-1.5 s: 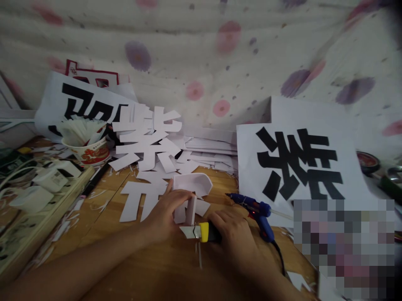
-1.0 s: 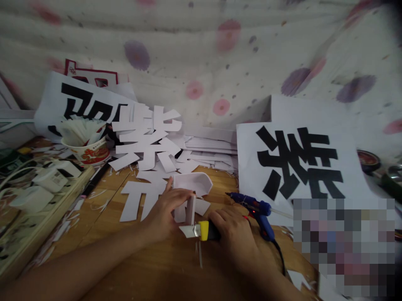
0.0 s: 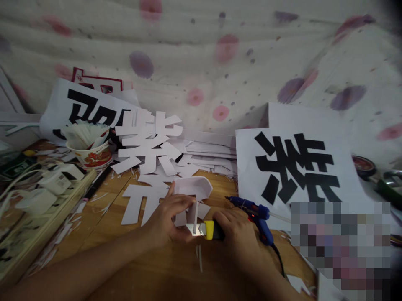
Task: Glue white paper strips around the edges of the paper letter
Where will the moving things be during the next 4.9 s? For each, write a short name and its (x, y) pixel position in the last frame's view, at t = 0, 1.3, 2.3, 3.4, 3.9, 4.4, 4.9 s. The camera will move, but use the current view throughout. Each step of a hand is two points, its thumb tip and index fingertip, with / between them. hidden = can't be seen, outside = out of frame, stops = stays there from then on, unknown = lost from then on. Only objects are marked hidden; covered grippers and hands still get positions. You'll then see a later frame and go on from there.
yellow and black utility knife: (215, 230) (220, 222) (224, 213) (229, 217) (210, 243) (212, 241) (218, 231)
short white paper strip: (193, 217) (195, 224) (192, 221) (188, 210) (194, 220) (195, 221) (193, 228)
left hand: (194, 232)/(198, 204) (196, 239)/(203, 210) (195, 243)/(203, 203) (194, 235)/(197, 197) (194, 238)/(202, 205) (195, 239)/(203, 207) (197, 249)/(204, 208)
right hand: (214, 228)/(213, 229) (219, 221)/(217, 219) (223, 215)/(226, 203) (225, 222)/(227, 204) (205, 246)/(198, 231) (208, 241)/(206, 237) (211, 228)/(215, 226)

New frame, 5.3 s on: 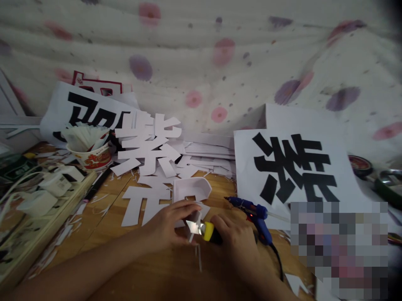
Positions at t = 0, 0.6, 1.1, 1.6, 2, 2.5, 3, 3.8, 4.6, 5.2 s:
yellow and black utility knife: (214, 233) (222, 224) (226, 212) (205, 234) (205, 239) (210, 231) (213, 228) (227, 214) (240, 235) (240, 235)
short white paper strip: (193, 225) (191, 221) (184, 204) (186, 208) (186, 211) (189, 214) (190, 218) (195, 210) (186, 213) (185, 212)
left hand: (196, 246)/(204, 208) (197, 245)/(204, 205) (184, 194)/(188, 195) (187, 195)/(185, 210) (188, 197)/(188, 219) (192, 201)/(192, 215) (192, 203)/(195, 215) (193, 211)/(196, 205) (178, 192)/(184, 186) (182, 203)/(172, 182)
right hand: (206, 233)/(211, 231) (221, 222)/(218, 215) (223, 213)/(226, 203) (205, 238)/(198, 227) (203, 242)/(195, 230) (205, 238)/(200, 228) (206, 233)/(202, 227) (225, 215)/(224, 202) (193, 220)/(190, 215) (189, 221)/(184, 218)

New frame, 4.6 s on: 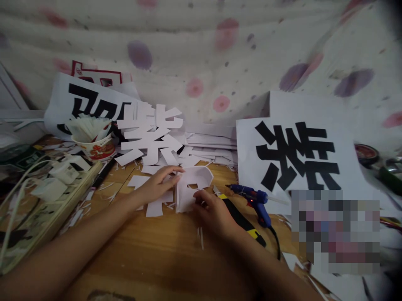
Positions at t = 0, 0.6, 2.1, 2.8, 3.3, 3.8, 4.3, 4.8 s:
left hand: (179, 178)/(186, 173) (184, 189)/(174, 171) (192, 199)/(181, 204) (188, 195)/(184, 200) (185, 193)/(184, 189) (187, 195)/(185, 190) (185, 193)/(184, 190) (183, 196)/(185, 197)
right hand: (195, 205)/(192, 201) (191, 206)/(186, 204) (209, 193)/(202, 190) (187, 207)/(186, 209) (195, 205)/(187, 197) (190, 204)/(191, 201) (191, 202)/(190, 202) (191, 207)/(187, 203)

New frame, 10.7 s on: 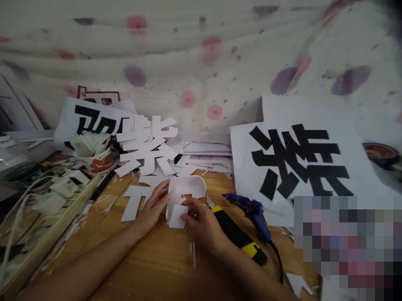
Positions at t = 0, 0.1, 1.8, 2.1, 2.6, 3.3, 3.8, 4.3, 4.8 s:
yellow and black utility knife: (235, 232) (235, 232) (207, 226) (207, 226) (208, 227) (210, 222) (212, 217) (213, 214) (217, 209)
short white paper strip: (179, 217) (183, 215) (188, 204) (189, 203) (188, 205) (187, 206) (186, 207) (185, 209) (187, 220)
left hand: (169, 194)/(170, 180) (170, 198)/(173, 187) (186, 191)/(190, 203) (185, 192)/(191, 197) (185, 190)/(190, 205) (186, 193)/(188, 209) (187, 194)/(188, 208) (185, 195)/(187, 211) (187, 203)/(184, 225)
right hand: (184, 217)/(182, 207) (186, 215)/(186, 205) (199, 228)/(197, 220) (199, 225)/(199, 220) (201, 225)/(199, 221) (209, 223)/(205, 220) (212, 218)/(204, 211) (211, 215)/(203, 208) (213, 212)/(206, 207)

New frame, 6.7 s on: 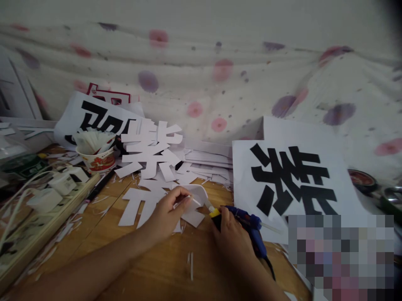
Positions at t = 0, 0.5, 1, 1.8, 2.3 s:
yellow and black utility knife: (219, 221) (216, 232) (223, 234) stops
short white paper strip: (193, 202) (189, 206) (178, 219) (175, 225) (175, 225)
left hand: (191, 197)/(191, 200) (190, 200)/(187, 202) (177, 207)/(162, 213) (179, 220)/(162, 239) (179, 221)/(164, 240)
right hand: (215, 221)/(218, 213) (213, 231)/(214, 221) (185, 226)/(182, 226) (181, 226)/(183, 231) (181, 226)/(182, 230)

